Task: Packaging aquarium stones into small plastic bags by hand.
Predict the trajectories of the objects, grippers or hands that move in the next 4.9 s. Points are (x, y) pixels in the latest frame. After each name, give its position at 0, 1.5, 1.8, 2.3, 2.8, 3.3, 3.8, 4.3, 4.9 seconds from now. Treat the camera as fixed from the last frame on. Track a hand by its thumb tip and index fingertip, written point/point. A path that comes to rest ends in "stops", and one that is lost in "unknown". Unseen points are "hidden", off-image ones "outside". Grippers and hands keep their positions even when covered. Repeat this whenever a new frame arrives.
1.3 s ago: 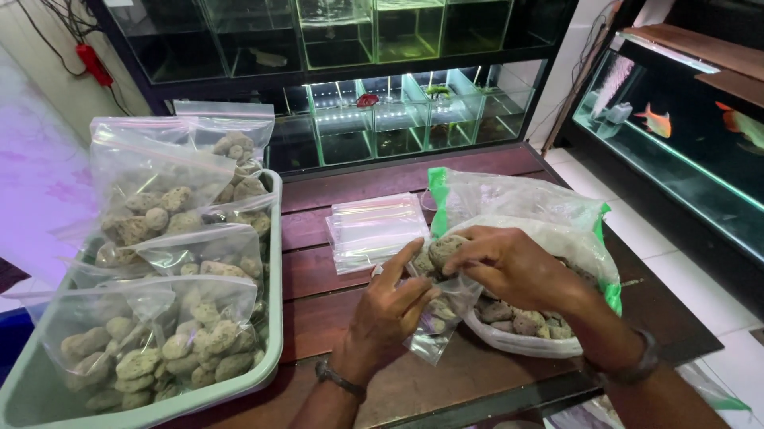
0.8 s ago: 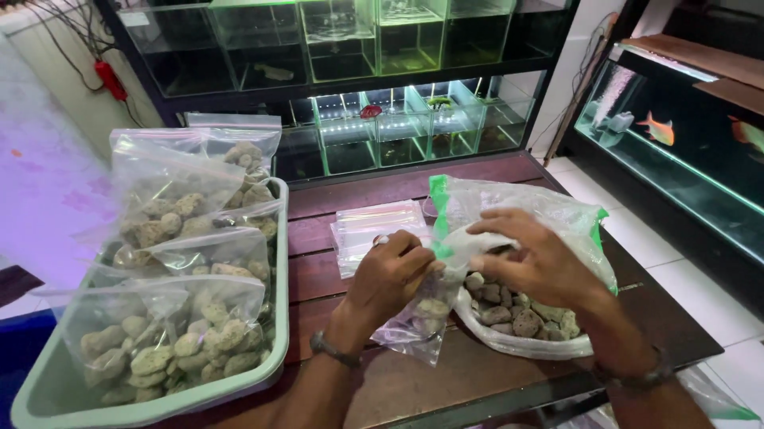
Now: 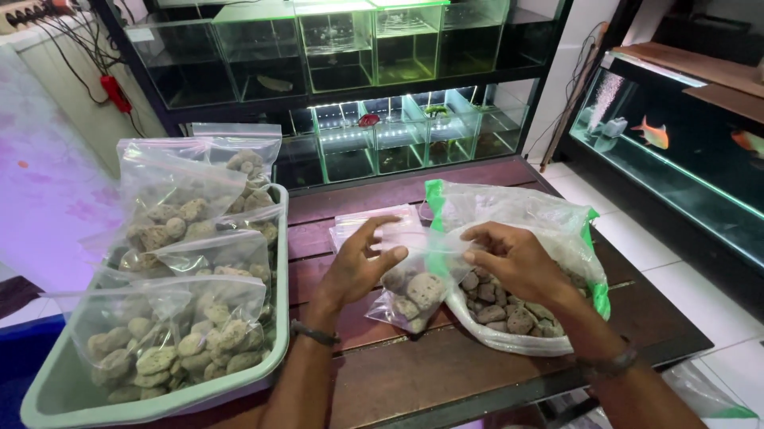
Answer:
clear zip bag of stones: (417, 284) (435, 290) (432, 292) (431, 295) (428, 303) (427, 313) (426, 305) stops
handful of porous stones: (418, 298) (426, 305) (424, 305) (426, 308) (430, 309) (429, 322) hidden hidden hidden
handful of porous stones: hidden hidden hidden hidden (500, 273) (451, 233) hidden hidden hidden
left hand: (410, 253)/(402, 219) (428, 271)/(432, 252) (419, 262)/(423, 241) (424, 268)/(425, 262) (425, 253)/(424, 253) (426, 273)/(429, 270) (418, 273)/(425, 269) (418, 265)/(425, 262) (414, 271)/(420, 267)
right hand: (468, 256)/(462, 238) (495, 228)/(484, 212) (461, 294)/(472, 274) (463, 292)/(468, 267) (496, 286)/(495, 254) (441, 240)/(439, 209) (446, 229)/(440, 226) (480, 306)/(479, 284) (486, 288)/(486, 279)

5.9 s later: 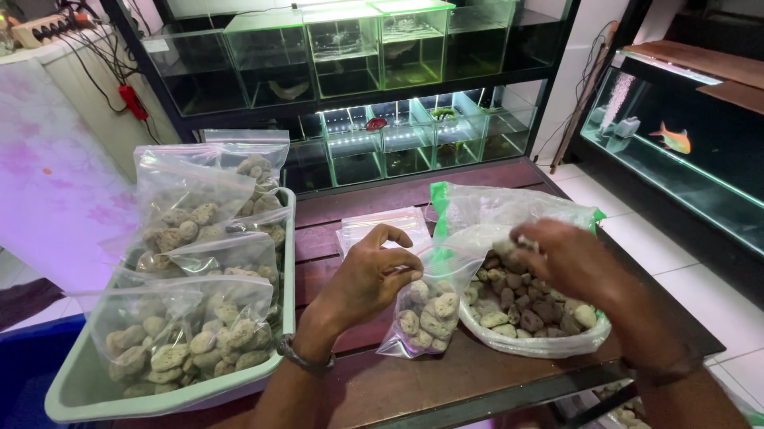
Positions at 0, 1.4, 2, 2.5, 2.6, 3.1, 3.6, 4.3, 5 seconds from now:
clear zip bag of stones: (427, 305) (425, 306) (415, 279) (422, 283) (419, 283) (419, 306) stops
left hand: (415, 276)/(422, 271) (446, 354)/(413, 290) (432, 329)/(423, 264) (421, 310)/(417, 274) (423, 317)/(422, 269) (422, 317)/(419, 280) (404, 262)/(409, 262) (403, 259)/(406, 261) (402, 264)/(399, 264)
right hand: (516, 257)/(514, 245) (453, 277)/(441, 279) (429, 330)/(432, 282) (431, 321)/(430, 285) (421, 320)/(427, 287) (431, 307)/(430, 278) (450, 255)/(447, 254) (457, 255)/(456, 252) (464, 256)/(459, 257)

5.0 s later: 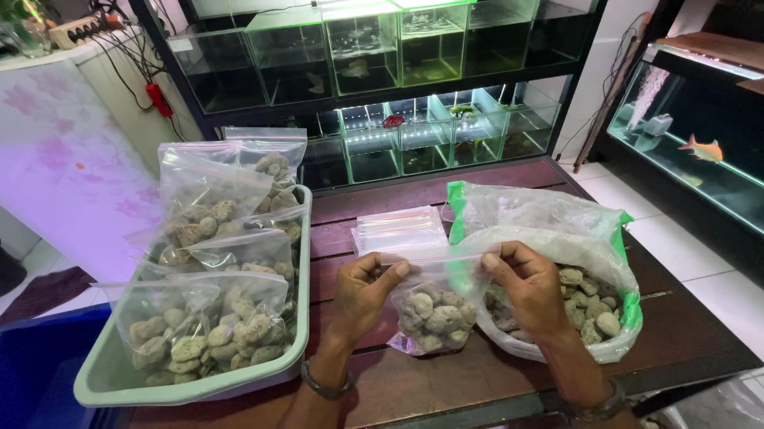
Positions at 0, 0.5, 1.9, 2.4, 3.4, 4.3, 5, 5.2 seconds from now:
clear zip bag of stones: (436, 305) (437, 306) (443, 317) (439, 315) (433, 308) (412, 297) (277, 160) (257, 202)
clear zip bag of stones: (242, 254) (242, 254) (242, 254) (242, 254) (242, 254) (248, 266) (236, 293) (234, 287)
left hand: (416, 262)/(414, 263) (417, 261)/(415, 262) (452, 274)/(435, 289) (440, 280)/(420, 287) (395, 274)/(383, 276) (305, 227)/(288, 213) (267, 274)/(256, 265) (252, 272)/(244, 265)
right hand: (480, 256)/(476, 257) (468, 262)/(468, 259) (468, 272)/(464, 272) (464, 274)/(463, 280) (486, 270)/(486, 269) (418, 329)/(430, 302) (267, 196)/(285, 168) (258, 229)/(281, 205)

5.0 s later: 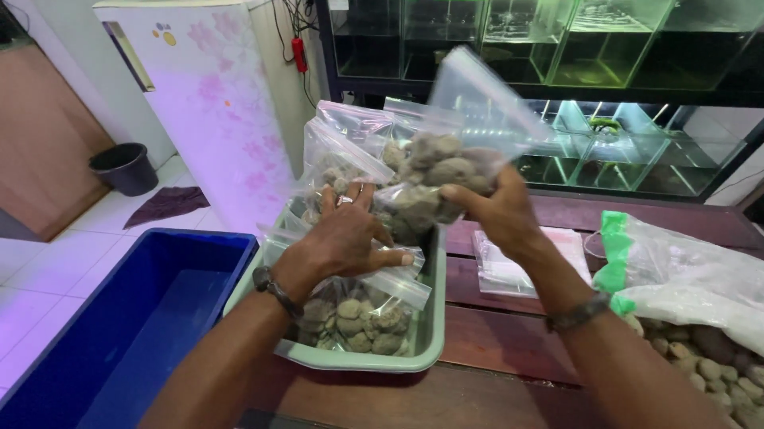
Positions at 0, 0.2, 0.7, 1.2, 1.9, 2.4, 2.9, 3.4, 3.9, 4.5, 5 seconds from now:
clear zip bag of stones: (460, 149) (411, 185) (432, 187) stops
clear zip bag: hidden hidden hidden (546, 260) (544, 271) (549, 266) (542, 369) (574, 313) (507, 316) (501, 314) (503, 308)
clear zip bag of stones: (376, 276) (374, 269) (397, 277) (384, 252) stops
left hand: (409, 265)/(392, 249) (394, 258)/(381, 246) (415, 253)/(407, 241) (519, 294)/(496, 285) (519, 303)/(509, 302) (536, 303)/(556, 279) (530, 316)/(518, 303) (518, 296)/(513, 261) (583, 315)/(569, 326) (570, 321)/(579, 337) (576, 322)/(566, 337)
right hand: (435, 185)/(455, 158) (403, 213)/(427, 192) (445, 223)/(460, 208) (612, 358)/(618, 360) (684, 416)/(680, 405) (687, 410)/(685, 398) (576, 328)/(546, 324) (634, 302)/(630, 303) (575, 323)/(574, 319) (564, 333)/(575, 334) (577, 324)/(572, 315)

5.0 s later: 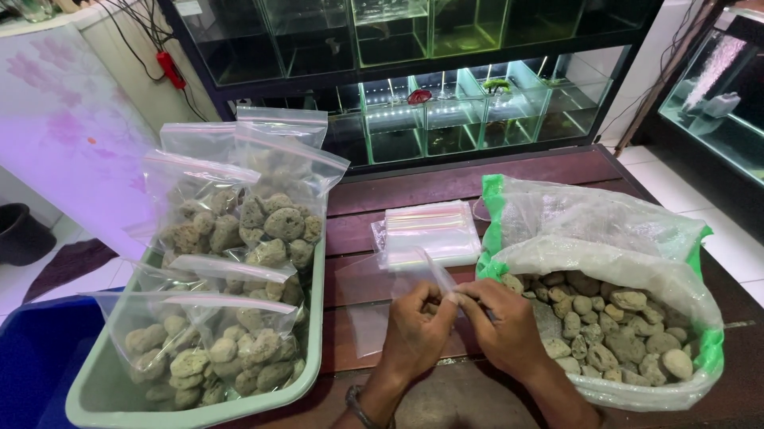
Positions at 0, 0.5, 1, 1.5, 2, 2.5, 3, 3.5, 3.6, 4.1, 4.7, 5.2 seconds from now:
clear zip bag: (388, 300) (384, 312) (420, 277) (415, 295) (431, 344) (456, 351) (458, 361) (452, 354) (457, 357) (465, 369) (468, 373) (469, 382)
handful of porous stones: hidden hidden hidden hidden hidden hidden hidden hidden hidden (580, 321) (598, 308) (515, 277)
left hand: (456, 296)/(450, 313) (451, 304)/(445, 322) (435, 311)/(432, 321) (452, 315)/(439, 325) (463, 325)/(467, 285) (449, 323)/(452, 311) (452, 317)/(453, 311) (457, 321)/(457, 308) (460, 324)/(456, 320) (462, 335)/(459, 320) (465, 335)/(464, 333) (470, 336)/(469, 318)
right hand: (456, 299)/(452, 290) (457, 301)/(453, 298) (508, 271)/(508, 264) (462, 310)/(459, 278) (468, 342)/(457, 294) (516, 310)/(500, 291) (541, 344)/(577, 304) (540, 347)/(562, 302) (547, 343)/(564, 308) (557, 341)/(564, 309) (576, 312)/(583, 296) (492, 290)/(491, 282)

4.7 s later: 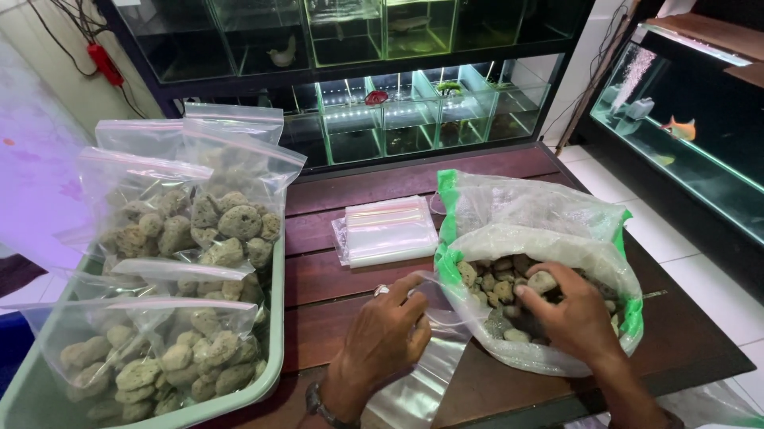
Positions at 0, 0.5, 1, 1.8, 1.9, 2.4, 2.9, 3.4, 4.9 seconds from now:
clear zip bag: (427, 355) (428, 363) (426, 363) (425, 331) (430, 310) (438, 304) (443, 306) (441, 308) (445, 315)
handful of porous stones: (540, 286) (466, 261) (439, 296) (429, 324) (425, 319) (435, 334) (441, 337) stops
left hand: (423, 319)/(422, 318) (427, 320)/(426, 303) (429, 317)/(421, 313) (386, 284)/(399, 274) (384, 272)/(397, 267) (389, 275)/(397, 262) (401, 281)/(408, 271) (400, 283)/(404, 270) (437, 299)/(431, 304)
right hand: (522, 291)/(527, 276) (445, 274)/(445, 267) (426, 256)/(425, 261) (472, 299)/(472, 294) (478, 293)/(479, 288) (499, 305)/(499, 280) (470, 324)/(464, 289) (485, 325)/(489, 294) (512, 255)/(515, 225)

